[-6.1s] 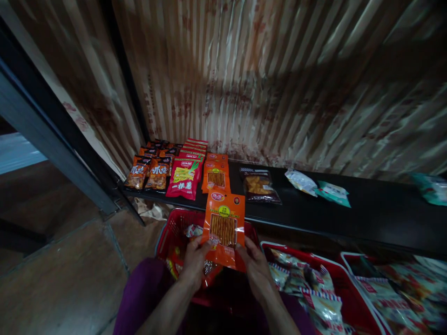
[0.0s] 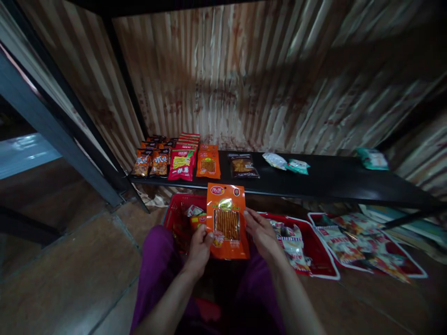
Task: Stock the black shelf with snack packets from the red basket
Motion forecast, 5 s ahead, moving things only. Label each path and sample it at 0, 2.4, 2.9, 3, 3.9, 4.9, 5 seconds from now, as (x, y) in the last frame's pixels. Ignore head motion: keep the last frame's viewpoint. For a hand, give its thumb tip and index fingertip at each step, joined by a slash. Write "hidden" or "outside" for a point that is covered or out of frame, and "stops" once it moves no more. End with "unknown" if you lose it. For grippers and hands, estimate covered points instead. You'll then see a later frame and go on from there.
orange snack stick packet: (227, 221) (211, 256) (210, 256) (210, 257) (218, 255) (215, 265) (215, 263)
left hand: (217, 232)/(215, 233) (200, 231)/(200, 231) (196, 220)/(195, 220) (195, 214)/(195, 215) (204, 230)/(205, 229) (206, 245)/(209, 242) (205, 244)/(207, 241)
right hand: (243, 211)/(240, 207) (251, 227)/(276, 204) (226, 232)/(221, 225) (227, 232)/(223, 225) (235, 230)/(235, 227) (231, 224)/(235, 224) (231, 224)/(233, 223)

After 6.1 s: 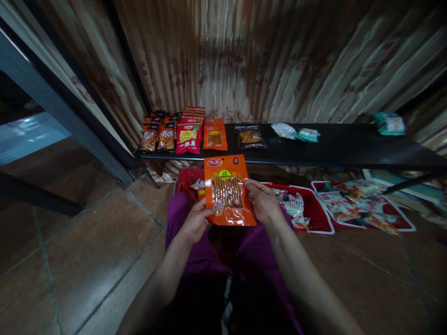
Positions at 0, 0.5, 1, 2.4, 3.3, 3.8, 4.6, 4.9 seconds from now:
orange snack stick packet: (228, 192) (222, 186) (218, 180) (224, 177) (219, 198) (232, 209) stops
left hand: (219, 209)/(220, 199) (217, 206)/(215, 195) (214, 202)/(212, 189) (226, 197)/(217, 181) (212, 200)/(220, 196) (222, 207)/(229, 204) (214, 186)/(210, 183) (222, 197)/(222, 195)
right hand: (243, 182)/(244, 182) (240, 188)/(241, 185) (233, 201)/(232, 195) (234, 199)/(230, 189) (231, 200)/(229, 185) (244, 186)/(243, 185) (244, 192)/(243, 188) (248, 189)/(247, 185)

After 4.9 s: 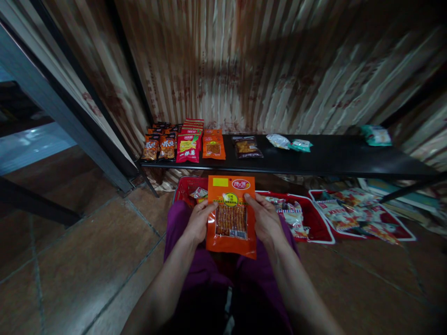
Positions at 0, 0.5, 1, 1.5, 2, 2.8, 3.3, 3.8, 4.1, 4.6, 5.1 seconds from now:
orange snack stick packet: (231, 216) (229, 211) (230, 208) (222, 201) (216, 192) (231, 197) (233, 198) (225, 199) (223, 196) (228, 191) (230, 191)
left hand: (220, 203)/(220, 201) (217, 206)/(217, 203) (218, 208)/(218, 204) (214, 205)/(214, 202) (219, 201)/(221, 198) (214, 197)/(214, 193) (216, 197)/(214, 193) (211, 190)/(210, 192) (210, 188)/(208, 189) (223, 212)/(220, 191) (224, 216)/(223, 194)
right hand: (243, 194)/(243, 191) (242, 197)/(245, 195) (242, 196)/(244, 194) (235, 201)/(238, 187) (218, 210)/(221, 192) (240, 201)/(240, 198) (243, 203)/(242, 198) (236, 207)/(234, 201) (234, 217)/(233, 203) (236, 214)/(239, 200) (237, 212)/(239, 199)

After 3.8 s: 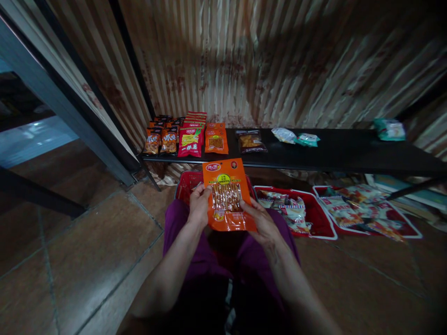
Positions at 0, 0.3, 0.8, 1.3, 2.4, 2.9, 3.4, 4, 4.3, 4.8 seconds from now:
orange snack stick packet: (228, 195) (227, 191) (231, 187) (234, 187) (225, 157) (221, 135) (218, 142) stops
left hand: (214, 185)/(213, 187) (213, 183)/(211, 184) (226, 207)/(223, 186) (227, 212)/(226, 189) (221, 169)/(218, 159) (217, 147)/(215, 138) (213, 152)/(211, 144) (220, 151)/(217, 143) stops
right hand: (239, 202)/(237, 197) (237, 212)/(236, 199) (239, 209)/(243, 196) (241, 208)/(242, 194) (233, 169)/(231, 168) (227, 140)/(225, 141) unknown

